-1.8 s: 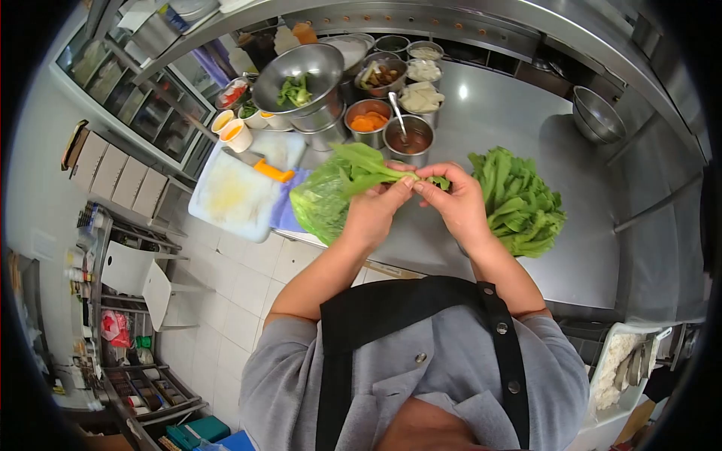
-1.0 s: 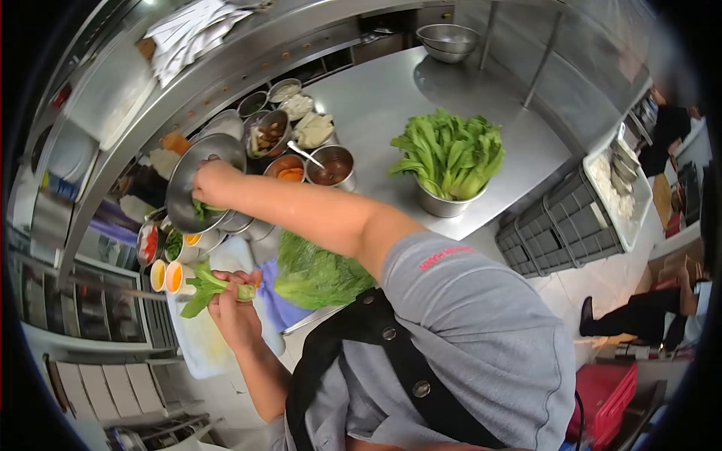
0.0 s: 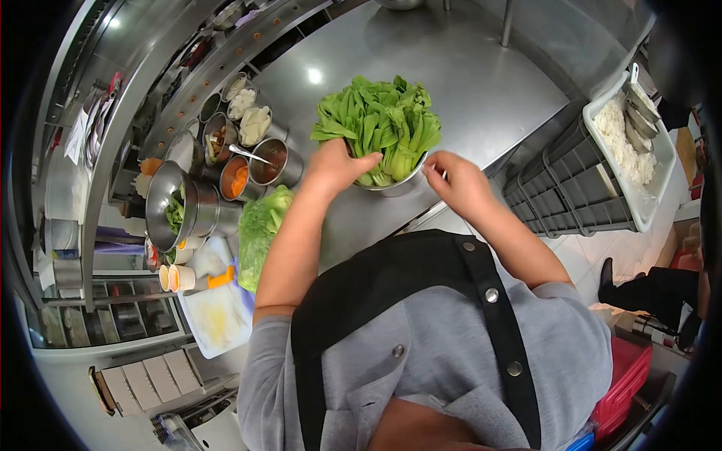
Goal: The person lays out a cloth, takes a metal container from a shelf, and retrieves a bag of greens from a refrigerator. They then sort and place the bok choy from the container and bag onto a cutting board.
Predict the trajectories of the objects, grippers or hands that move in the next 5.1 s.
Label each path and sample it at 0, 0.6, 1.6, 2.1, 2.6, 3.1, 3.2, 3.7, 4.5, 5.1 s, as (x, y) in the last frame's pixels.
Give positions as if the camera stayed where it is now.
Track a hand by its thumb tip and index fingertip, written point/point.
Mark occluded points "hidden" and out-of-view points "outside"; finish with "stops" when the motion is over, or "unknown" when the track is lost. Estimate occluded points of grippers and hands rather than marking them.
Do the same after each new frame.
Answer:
long-stemmed bok choy head: hidden (382, 153) (346, 151) (343, 150) (317, 170) (310, 199) (308, 215) (253, 228) (190, 269) (347, 161)
bok choy leaf: hidden hidden hidden hidden (357, 143) (409, 126) (394, 125) (339, 155) hidden hidden
left hand: (374, 154)/(355, 151) (350, 177)/(321, 182) (360, 156)/(359, 153) (345, 173)/(351, 162) (356, 189)/(349, 172) (338, 184)/(323, 176) (326, 187)/(319, 183) (255, 209)/(258, 199) (200, 251)/(204, 240) (361, 166)/(351, 161)
right hand: (426, 175)/(431, 168) (397, 155)/(405, 140) (416, 159)/(420, 155) (383, 178)/(371, 159) (369, 177)/(358, 170) (370, 158)/(367, 153) (366, 166)/(362, 161) (316, 186)/(315, 181) (216, 262)/(207, 245) (400, 166)/(422, 129)

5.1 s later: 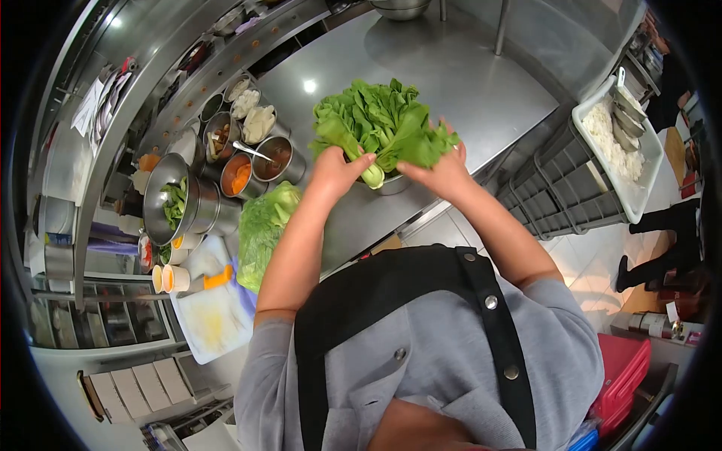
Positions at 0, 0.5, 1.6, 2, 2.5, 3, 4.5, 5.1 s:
steel container of bok choy: (381, 138) (361, 132) (376, 141) (360, 143) (354, 146) (369, 145) (352, 150) (345, 140)
left hand: (371, 160)/(360, 156) (368, 145)/(333, 134) (372, 140)/(337, 106) (331, 138)/(303, 118) (348, 170)/(327, 155) (378, 150)/(342, 101) (343, 145)/(319, 104) (328, 186)/(303, 169)
right hand: (407, 160)/(427, 127) (363, 125)/(364, 99) (372, 158)/(370, 84) (355, 136)/(345, 97) (354, 138)/(351, 93) (362, 154)/(349, 107) (353, 148)/(353, 138) (371, 133)/(370, 116)

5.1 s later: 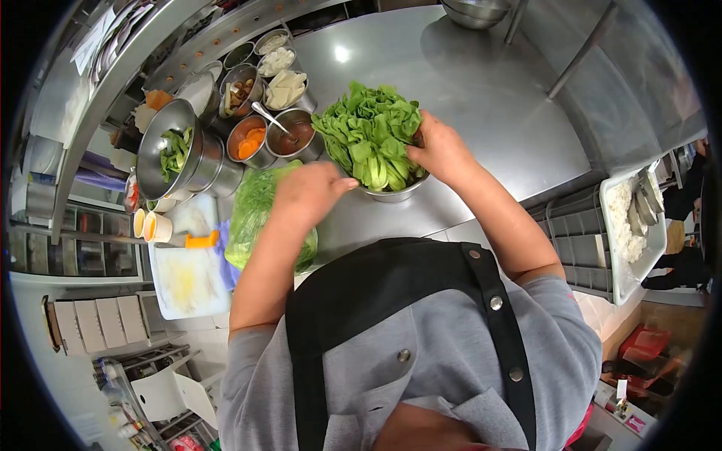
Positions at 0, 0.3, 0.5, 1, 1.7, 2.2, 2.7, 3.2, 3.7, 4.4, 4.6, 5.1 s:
steel container of bok choy: (381, 147) (385, 146) (382, 144) (382, 138) (382, 138) (378, 129) (392, 125) (388, 132) stops
green plastic bag of bok choy: (262, 214) (262, 214) (262, 214) (262, 214) (262, 214) (262, 214) (262, 214) (262, 214) (248, 237) (275, 228) (278, 232) (285, 227)
left hand: (350, 190)/(326, 162) (387, 176)/(370, 165) (384, 183)/(368, 174) (384, 189)/(375, 178) (374, 158)/(371, 126) (390, 195)/(378, 147) (355, 159)/(350, 144) (240, 225)/(235, 215) (216, 264)/(210, 252) (256, 267)/(235, 241) (240, 257)/(236, 238) (257, 248)/(250, 232)
right hand: (411, 147)/(415, 128) (415, 138)/(417, 122) (412, 135)/(415, 121) (433, 141)/(444, 123) (422, 128)/(424, 121) (396, 186)/(391, 155) (385, 191)/(385, 173) (362, 155)/(350, 145) (262, 247)/(259, 217) (290, 228)/(313, 206) (293, 217)/(293, 211) (313, 225)/(324, 202)

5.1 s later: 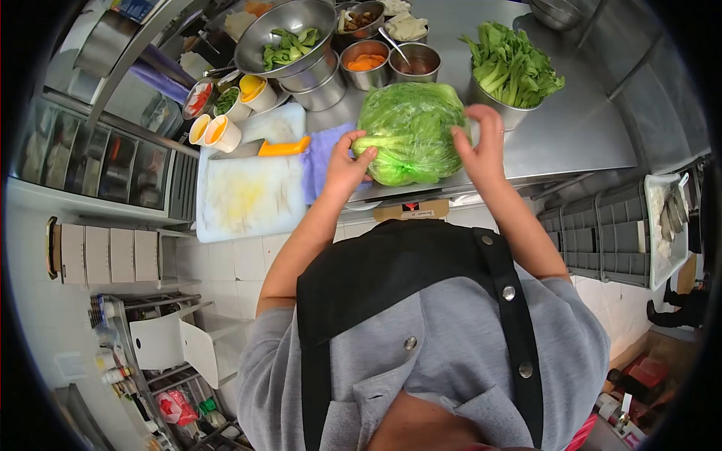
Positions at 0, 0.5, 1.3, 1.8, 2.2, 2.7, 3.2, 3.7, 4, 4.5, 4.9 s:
green plastic bag of bok choy: (412, 133) (416, 123) (418, 129) (417, 132) (429, 132) (421, 130) (417, 128) (417, 130) (422, 130) (420, 135) (410, 137)
left hand: (376, 149)/(366, 134) (406, 177)/(406, 161) (422, 152)/(422, 140) (420, 147)/(419, 132) (409, 140)/(407, 127) (417, 144)/(414, 137) (407, 146)/(402, 139) (406, 147)/(400, 139) (413, 155)/(407, 148) (405, 162)/(398, 156) (415, 175)/(403, 162)
right hand: (462, 124)/(477, 105) (426, 174)/(425, 166) (454, 144)/(450, 143) (451, 149)/(443, 139) (435, 142)/(435, 133) (434, 136)/(434, 130) (430, 146)/(429, 137) (426, 150)/(425, 141) (432, 152)/(433, 145) (466, 163)/(456, 162) (441, 168)/(440, 158)

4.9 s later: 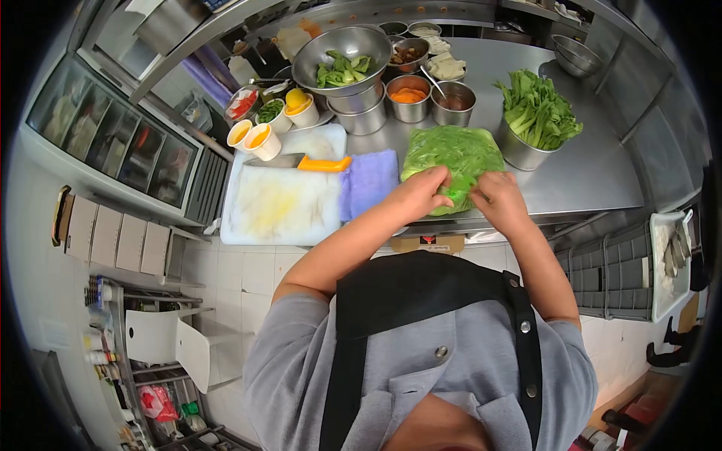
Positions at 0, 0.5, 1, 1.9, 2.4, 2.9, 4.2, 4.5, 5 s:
green plastic bag of bok choy: (451, 167) (457, 168) (464, 170) (452, 172) (440, 167) (436, 170) (417, 175) stops
bok choy head: hidden hidden hidden hidden hidden hidden (324, 153) (302, 184) (286, 218)
left hand: (452, 201)/(444, 188) (448, 194)/(450, 181) (439, 173)/(443, 165) (400, 147)/(412, 153) (377, 181)/(386, 156) (371, 185)/(384, 157) (274, 140)/(298, 134) (284, 172)/(294, 166) (280, 176)/(270, 164)
right hand: (474, 197)/(474, 187) (481, 187)/(488, 181) (471, 222)/(474, 214) (471, 178)/(476, 166) (418, 199)/(410, 193) (412, 186)/(402, 165) (330, 106)/(324, 104) (278, 164)/(292, 152) (408, 195)/(404, 189)

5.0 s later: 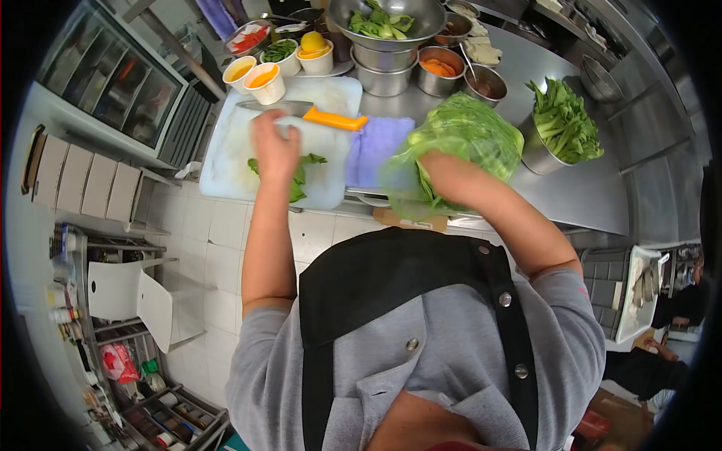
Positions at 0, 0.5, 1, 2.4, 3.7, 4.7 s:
green plastic bag of bok choy: (460, 149) (468, 151) (470, 149) (458, 162) (471, 150) (496, 159)
bok choy head: hidden hidden hidden (246, 154) (242, 172) (242, 172)
bok choy head: hidden hidden (432, 166) (371, 125) (325, 150) (325, 150)
left hand: (289, 125)/(280, 109) (417, 148)/(418, 145) (425, 139)/(422, 139) (207, 140)/(226, 122) (439, 183)/(454, 170) (463, 189)/(480, 165)
right hand: (432, 174)/(426, 166) (439, 161)/(418, 151) (443, 162)/(442, 147) (394, 84)/(394, 65) (499, 170)/(509, 148) (527, 191)/(531, 172)

